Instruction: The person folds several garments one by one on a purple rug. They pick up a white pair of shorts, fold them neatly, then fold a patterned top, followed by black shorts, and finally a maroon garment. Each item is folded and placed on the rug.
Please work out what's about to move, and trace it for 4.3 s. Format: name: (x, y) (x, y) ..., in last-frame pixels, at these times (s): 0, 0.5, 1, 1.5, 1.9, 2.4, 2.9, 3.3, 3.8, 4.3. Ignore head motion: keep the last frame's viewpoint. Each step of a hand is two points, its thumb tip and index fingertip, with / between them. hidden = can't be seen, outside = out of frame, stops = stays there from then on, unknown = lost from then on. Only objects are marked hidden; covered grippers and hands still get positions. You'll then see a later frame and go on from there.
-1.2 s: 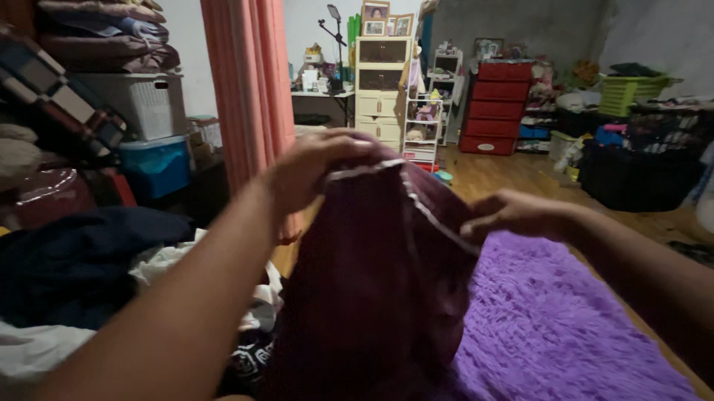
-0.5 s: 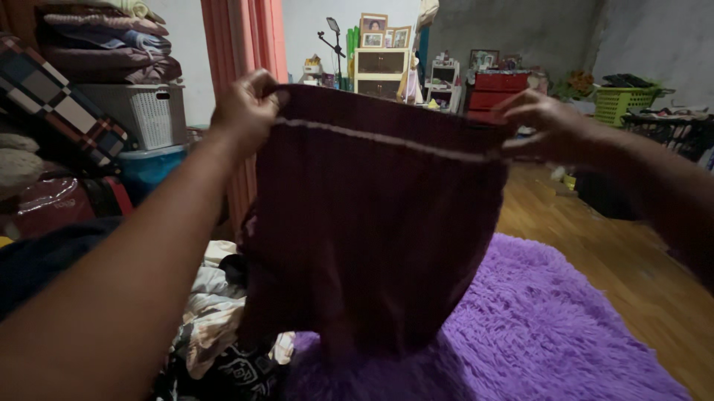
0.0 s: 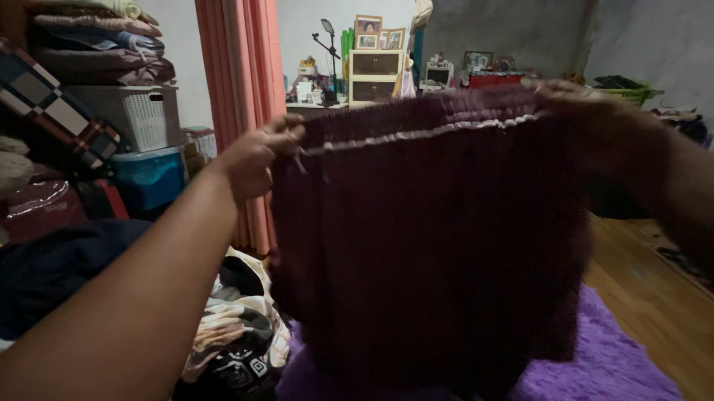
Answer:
maroon shorts with white seam: (430, 245) (416, 306) (501, 267) (526, 293) (471, 332) (457, 350) (465, 353) (483, 362) (475, 368) (483, 364)
left hand: (302, 133)/(309, 131) (325, 208)/(324, 200) (431, 137)/(428, 131) (404, 203)/(402, 210) (371, 283)/(365, 279) (381, 352)/(362, 327) (405, 396)/(364, 346) (390, 389)/(393, 381) (365, 301)/(342, 287) (380, 299)/(373, 298)
right hand: (531, 94)/(506, 102) (493, 228)/(481, 226) (623, 186)/(621, 186) (500, 352)/(473, 310) outside/(411, 369) (537, 360)/(540, 335) (583, 384)/(588, 361) outside (549, 306)/(553, 306) (505, 270)/(493, 298)

